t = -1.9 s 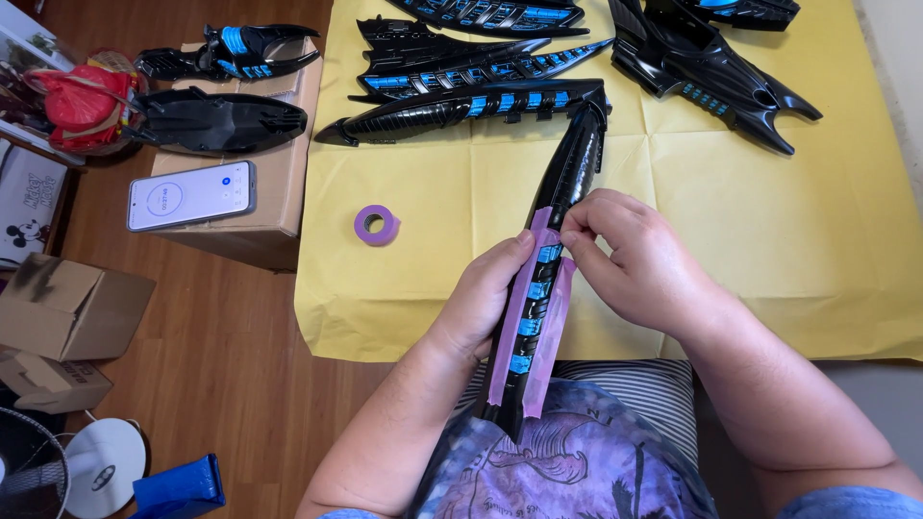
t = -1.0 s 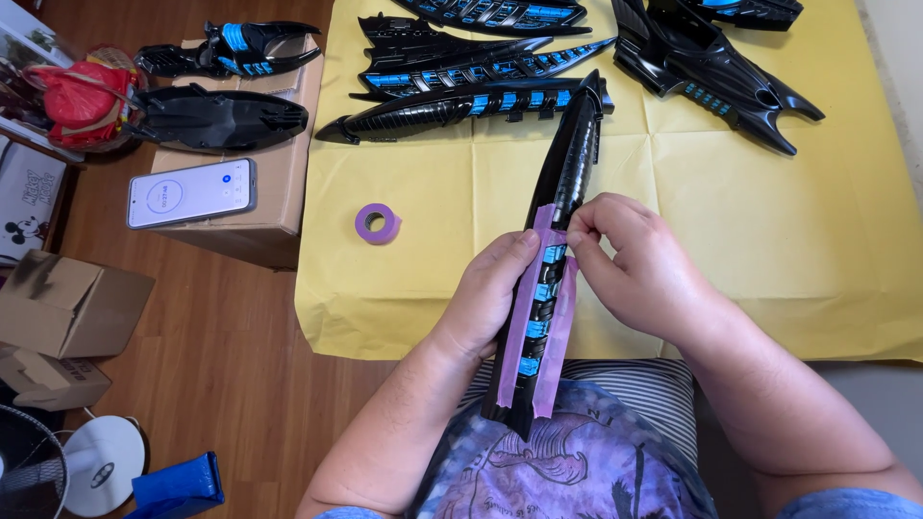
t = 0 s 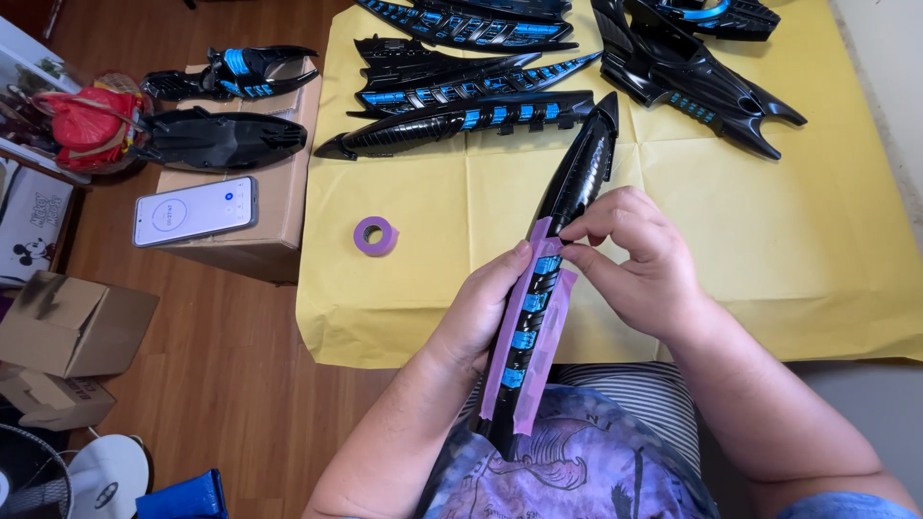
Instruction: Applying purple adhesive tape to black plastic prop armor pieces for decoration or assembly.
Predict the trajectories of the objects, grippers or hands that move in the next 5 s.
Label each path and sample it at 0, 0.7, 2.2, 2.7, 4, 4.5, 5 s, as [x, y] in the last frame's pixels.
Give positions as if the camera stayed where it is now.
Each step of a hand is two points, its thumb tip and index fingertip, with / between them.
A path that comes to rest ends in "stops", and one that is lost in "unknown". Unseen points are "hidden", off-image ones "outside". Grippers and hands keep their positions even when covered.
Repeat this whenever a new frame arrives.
long black plastic piece with purple tape: [547, 271] [537, 272] [552, 272] [522, 252] [596, 203] [581, 193] [555, 199]
left hand: [528, 243]/[537, 267] [523, 239]/[535, 295] [532, 251]/[545, 261] [501, 242]/[542, 251] [514, 155]/[517, 133] [497, 212]/[503, 197] [495, 200]/[500, 192]
right hand: [560, 243]/[564, 230] [562, 235]/[564, 235] [556, 237]/[564, 199] [607, 205]/[614, 178] [662, 202]/[662, 179] [602, 188]/[601, 169] [548, 182]/[549, 176]

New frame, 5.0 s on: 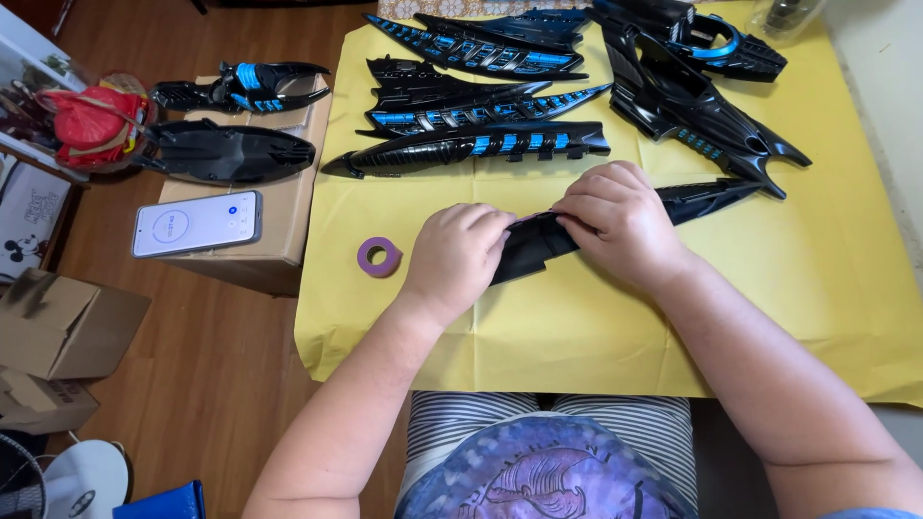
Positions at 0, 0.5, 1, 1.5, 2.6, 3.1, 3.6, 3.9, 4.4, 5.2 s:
long black plastic piece with purple tape: [565, 232] [551, 238] [542, 237] [534, 238] [573, 231] [571, 236] [560, 238] [584, 229] [593, 228] [593, 228]
purple tape roll: [378, 257] [378, 257] [378, 257] [378, 257] [378, 257] [378, 257] [378, 257] [378, 257] [376, 260] [490, 323]
left hand: [504, 229]/[510, 222] [516, 218]/[514, 234] [483, 220]/[484, 239] [476, 234]/[455, 249] [489, 251]/[490, 230] [537, 215]/[541, 219] [537, 215]/[536, 219] [495, 231]/[492, 219] [386, 279]/[377, 268] [506, 335]/[480, 358]
right hand: [558, 214]/[560, 208] [549, 211]/[557, 212] [535, 212]/[543, 214] [536, 216]/[542, 216] [582, 189]/[581, 184] [560, 214]/[565, 205] [555, 210]/[561, 207] [620, 204]/[619, 193] [638, 292]/[635, 296] [531, 337]/[535, 338]

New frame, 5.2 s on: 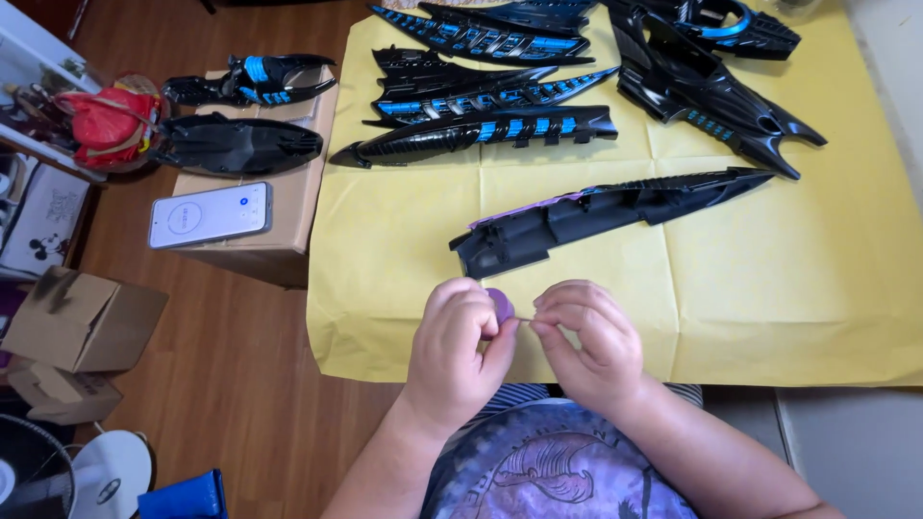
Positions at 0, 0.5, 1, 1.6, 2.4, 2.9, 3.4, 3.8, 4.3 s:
long black plastic piece with purple tape: [598, 212] [598, 212] [598, 212] [598, 212] [637, 176] [614, 118] [608, 115] [553, 68] [516, 60]
purple tape roll: [496, 306] [494, 286] [496, 293] [401, 237] [388, 231] stops
small piece of purple tape: hidden hidden hidden hidden [695, 146] [692, 37] [712, 3] outside outside
left hand: [511, 317]/[486, 338] [515, 304]/[515, 300] [517, 315]/[518, 311] [404, 242]/[404, 207] [544, 175]/[565, 174] [585, 122]/[615, 141] [572, 93]/[611, 92] [640, 76]/[592, 2] [614, 94]/[582, 36]
right hand: [536, 319]/[541, 320] [557, 313]/[564, 320] [535, 311]/[538, 309] [651, 201]/[677, 141] [692, 154]/[693, 142] [668, 67]/[683, 25] [684, 39]/[658, 32] [629, 76]/outside [659, 85]/outside

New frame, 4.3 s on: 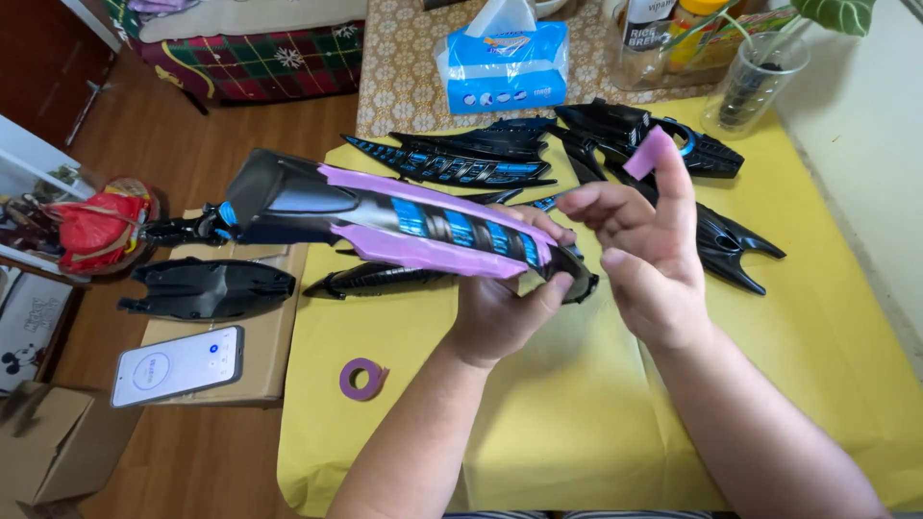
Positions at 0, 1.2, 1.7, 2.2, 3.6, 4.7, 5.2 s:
long black plastic piece with purple tape: [469, 235] [493, 222] [485, 210] [485, 203] [530, 199] [527, 205] [530, 208]
small piece of purple tape: [648, 153] [633, 206] [614, 257] [604, 262] [600, 257] stops
left hand: [565, 272]/[526, 227] [595, 293]/[585, 271] [592, 288]/[576, 251] [583, 279]/[537, 226] [601, 285]/[547, 215] [599, 297]/[545, 213] [594, 285]/[551, 220]
right hand: [608, 258]/[659, 139] [655, 247]/[644, 201] [615, 270]/[622, 245] [618, 256]/[623, 247] [599, 246]/[640, 208] [594, 253]/[637, 228] [595, 257]/[634, 230]

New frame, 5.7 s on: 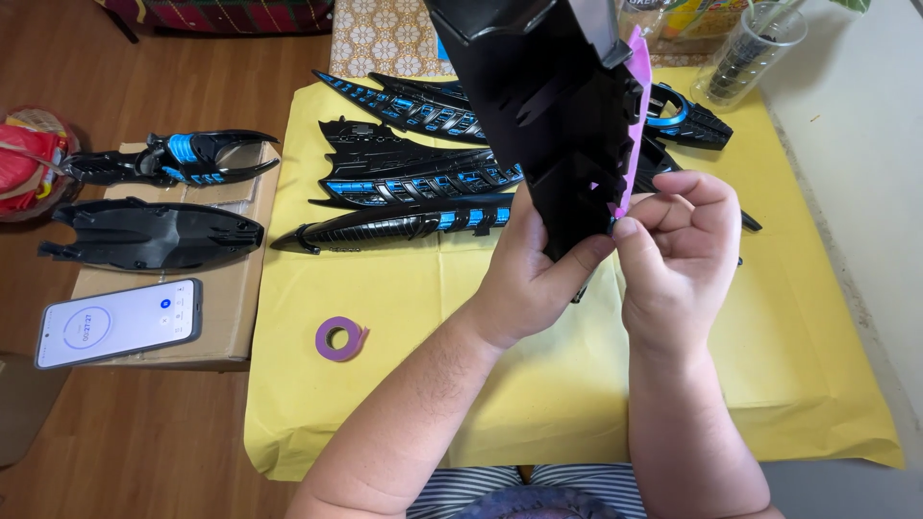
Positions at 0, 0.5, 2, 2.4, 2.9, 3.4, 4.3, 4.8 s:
long black plastic piece with purple tape: [570, 151] [576, 148] [519, 135] [518, 147] [552, 150] [541, 166] [597, 311] [564, 315]
small piece of purple tape: [619, 212] [625, 216] [584, 199] [568, 200] [624, 229] [606, 235] [600, 322] [567, 323]
left hand: [604, 233]/[582, 181] [609, 238]/[588, 185] [568, 214]/[545, 159] [546, 207]/[539, 168] [591, 242]/[571, 188] [603, 249]/[575, 177] [483, 477]/[493, 452] [354, 390]/[344, 372]
right hand: [622, 215]/[666, 183] [630, 233]/[680, 176] [556, 287]/[592, 204] [535, 283]/[565, 221] [629, 242]/[631, 227] [585, 289]/[640, 222] [633, 335]/[638, 272] [613, 318]/[593, 261]

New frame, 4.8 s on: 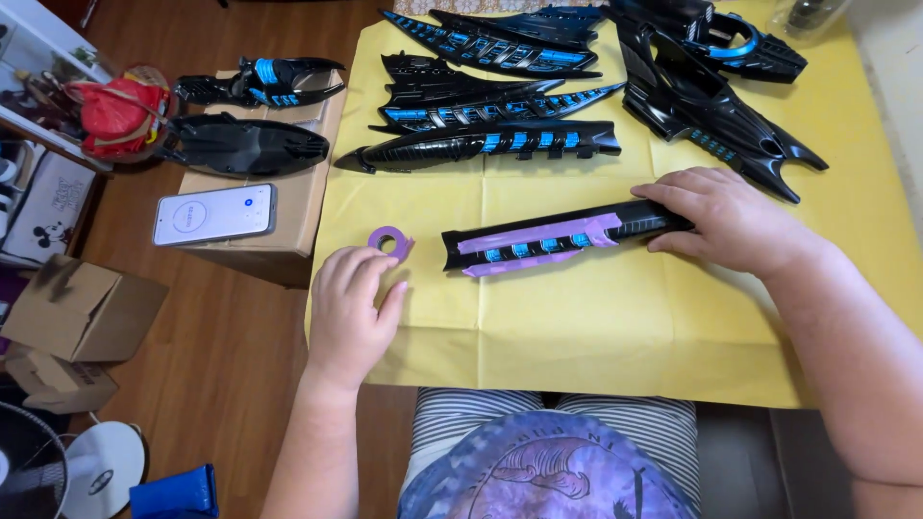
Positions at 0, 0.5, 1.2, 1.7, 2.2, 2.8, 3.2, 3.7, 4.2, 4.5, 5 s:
long black plastic piece with purple tape: [598, 231] [594, 225] [594, 225] [594, 225] [594, 225] [594, 225] [594, 225] [594, 225] [600, 225] [614, 222] [617, 242]
purple tape roll: [388, 244] [390, 242] [471, 315] [468, 344] [476, 333] [489, 321] [491, 320] hidden hidden hidden [403, 260]
small piece of purple tape: [601, 239] [602, 233] [602, 233] [602, 233] [602, 233] [602, 233] [602, 233] [602, 233] [605, 234] [620, 232] [623, 252]
left hand: [400, 280]/[393, 263] [396, 269]/[390, 245] [472, 338]/[467, 330] [487, 348]/[462, 357] [498, 342]/[499, 333] [503, 342]/[506, 335] [511, 345]/[505, 339] [406, 264]/[411, 258] [508, 239]/[511, 212] [544, 265]/[539, 230] [551, 297]/[549, 248]
right hand: [651, 247]/[636, 190] [660, 245]/[658, 176] [539, 334]/[534, 290] [520, 355]/[525, 353] [530, 339]/[535, 341] [516, 345]/[517, 323] [522, 339]/[522, 343] [526, 370]/[514, 366] [640, 311]/[640, 304] [673, 256]/[673, 256] [680, 264]/[676, 264]

